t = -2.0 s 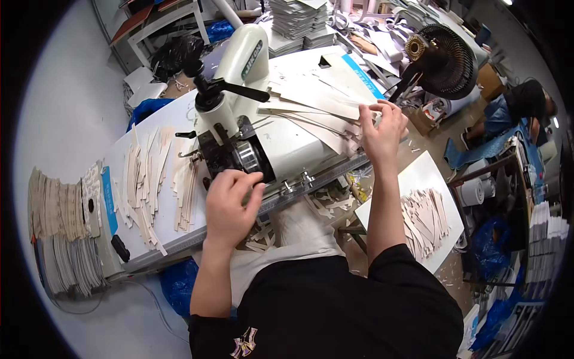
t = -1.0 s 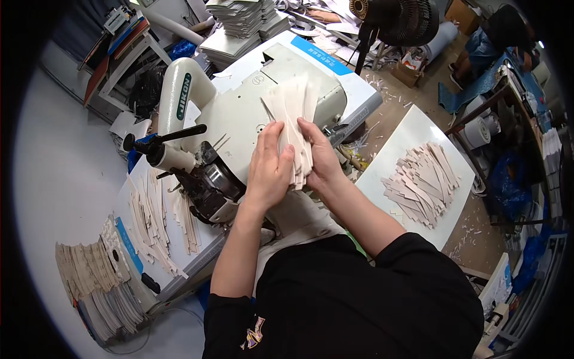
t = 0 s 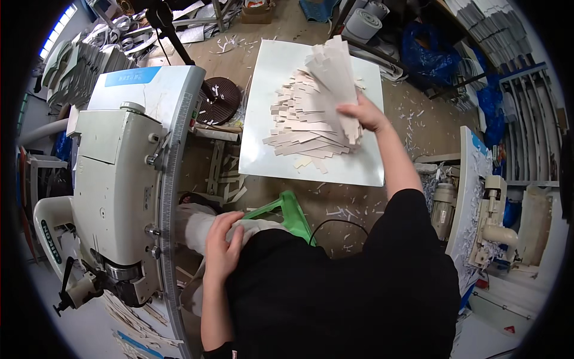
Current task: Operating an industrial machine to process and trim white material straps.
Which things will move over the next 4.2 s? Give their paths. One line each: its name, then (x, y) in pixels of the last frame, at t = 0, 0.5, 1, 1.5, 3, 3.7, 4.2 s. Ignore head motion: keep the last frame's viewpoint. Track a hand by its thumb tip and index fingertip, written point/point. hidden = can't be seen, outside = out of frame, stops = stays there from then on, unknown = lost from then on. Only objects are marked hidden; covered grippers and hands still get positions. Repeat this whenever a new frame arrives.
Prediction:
white strap: hidden hidden hidden hidden (127, 318) (115, 326) (121, 298)
left hand: (239, 227)/(240, 215) (224, 241)/(224, 233) (208, 249)/(207, 242) (175, 303)/(174, 297) (147, 310)/(142, 311) (128, 314)/(126, 312) (131, 290)/(120, 285)
right hand: (337, 107)/(337, 85) (338, 93)/(334, 84) (335, 75)/(351, 65) (209, 86)/(201, 63) (95, 231)/(78, 218) (96, 235)/(83, 228) (117, 257)/(110, 251)

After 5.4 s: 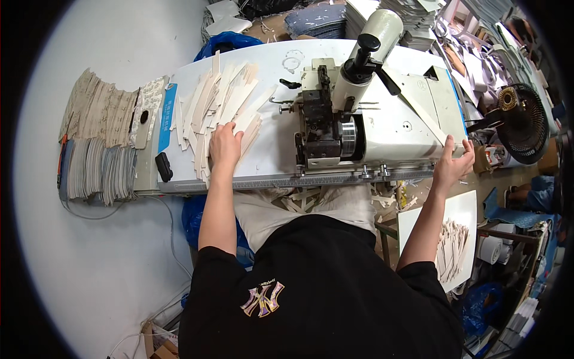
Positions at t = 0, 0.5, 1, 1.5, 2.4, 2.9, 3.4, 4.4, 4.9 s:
white strap: (244, 117) (240, 104) (238, 112) (309, 130) (437, 114) (428, 109) stops
white strap: hidden hidden hidden hidden hidden hidden (241, 117) (313, 130) (355, 125)
left hand: (240, 132)/(233, 124) (240, 115)/(234, 119) (244, 124)/(237, 111) (313, 140)/(313, 122) (279, 123)/(276, 118) (246, 137)/(239, 130) (238, 133)/(235, 129) (312, 142)/(313, 117) (321, 140)/(318, 117)
right hand: (453, 139)/(464, 140) (406, 129)/(419, 117) (383, 134)/(391, 121) (354, 133)/(361, 120) (453, 131)/(452, 129) (449, 127)/(462, 128) (403, 126)/(414, 116) (355, 133)/(361, 120) (384, 118)/(387, 119)

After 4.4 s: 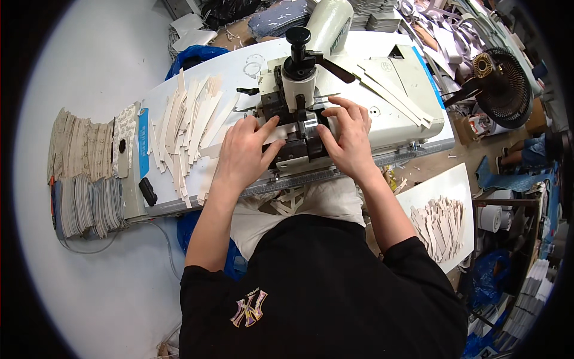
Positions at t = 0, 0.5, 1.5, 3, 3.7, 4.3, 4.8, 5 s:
white strap: (280, 132) (322, 120) (385, 96) hidden hidden hidden hidden hidden
white strap: hidden hidden (215, 138) (397, 94) hidden hidden hidden hidden
white strap: hidden hidden hidden (215, 145) (267, 134) (387, 94) (391, 99) (393, 94)
left hand: (280, 144)/(277, 119) (289, 141)/(282, 119) (220, 149)/(209, 141) (216, 157)/(207, 150) (264, 146)/(260, 130) (276, 133)/(270, 119) (221, 152)/(211, 144) (223, 145)/(215, 134)
right hand: (322, 128)/(326, 114) (349, 108)/(352, 108) (375, 115)/(385, 101) (422, 102)/(430, 103) (338, 117)/(346, 105) (418, 100)/(417, 103) (433, 104)/(431, 106) (427, 102)/(433, 105)

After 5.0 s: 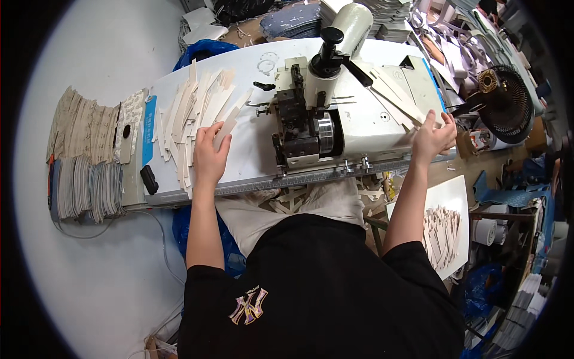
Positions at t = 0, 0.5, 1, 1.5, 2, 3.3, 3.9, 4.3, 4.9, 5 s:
white strap: (225, 128) (300, 127) (408, 102) (406, 104) hidden hidden hidden hidden hidden hidden
white strap: hidden hidden hidden (224, 140) (277, 132) (397, 102) hidden hidden hidden hidden
white strap: hidden hidden hidden hidden hidden (223, 145) (273, 131) (321, 122) (393, 101) (397, 100)
left hand: (232, 138)/(224, 126) (296, 134)/(295, 118) (266, 124)/(260, 112) (226, 148)/(218, 139) (274, 139)/(274, 123) (223, 151)/(216, 144) (275, 140)/(270, 123) (299, 138)/(294, 119) (223, 157)/(214, 147) (224, 156)/(215, 147)
right hand: (434, 112)/(439, 116) (333, 121)/(338, 114) (436, 111)/(434, 115) (435, 112)/(436, 112) (362, 113)/(368, 105) (376, 115)/(381, 100) (351, 118)/(357, 105) (344, 115)/(347, 108) (420, 113)/(428, 115) (419, 113)/(431, 114)

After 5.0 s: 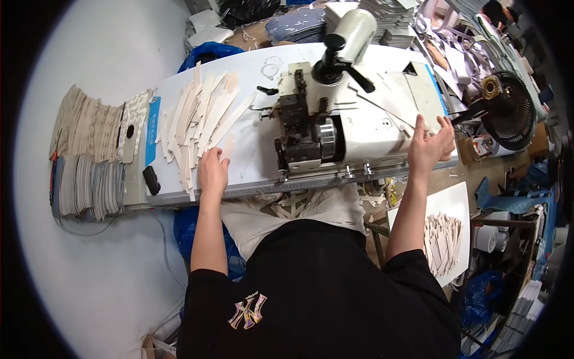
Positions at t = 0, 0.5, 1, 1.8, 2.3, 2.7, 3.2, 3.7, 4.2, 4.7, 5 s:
white strap: (225, 151) (269, 139) (329, 128) (392, 101) hidden hidden hidden hidden hidden hidden hidden
white strap: hidden hidden hidden hidden (221, 129) (269, 138) (338, 123) (406, 102) (399, 96) hidden hidden
white strap: hidden hidden hidden hidden (235, 125) (235, 125) (235, 125) (235, 125) (237, 118) (243, 115) (280, 134)
left hand: (226, 160)/(218, 151) (266, 144)/(262, 134) (300, 142)/(296, 125) (223, 115)/(216, 109) (218, 140)/(213, 132) (274, 143)/(269, 128) (300, 139)/(297, 123) (235, 148)/(228, 138) (242, 125)/(237, 116) (236, 122)/(234, 116) (281, 147)/(276, 130)
right hand: (420, 119)/(432, 120) (352, 125)/(359, 113) (356, 116)/(362, 117) (426, 113)/(437, 115) (362, 117)/(371, 107) (342, 127)/(345, 118) (361, 118)/(367, 113) (429, 122)/(438, 126) (399, 115)/(415, 105) (360, 124)/(365, 112) (341, 128)/(345, 116)

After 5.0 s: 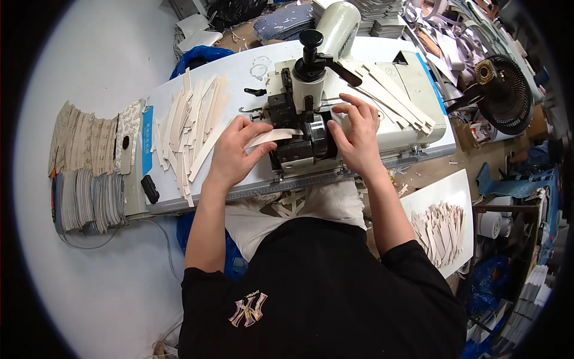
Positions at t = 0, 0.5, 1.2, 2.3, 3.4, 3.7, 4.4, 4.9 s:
white strap: (267, 136) (275, 136) (310, 128) (393, 95) hidden hidden hidden hidden
white strap: (206, 151) (206, 151) (206, 151) (215, 135) (320, 121) (394, 94) (386, 94) hidden
left hand: (273, 147)/(267, 131) (280, 147)/(274, 131) (291, 140)/(290, 121) (218, 142)/(213, 133) (297, 135)/(292, 118) (255, 124)/(249, 117) (220, 146)/(213, 138) (226, 131)/(221, 126)
right hand: (333, 123)/(336, 111) (330, 127)/(332, 115) (333, 120)/(339, 116) (329, 158)/(324, 146) (337, 114)/(343, 107) (409, 101)/(412, 100) (373, 111)/(384, 98) (345, 115)/(350, 104)

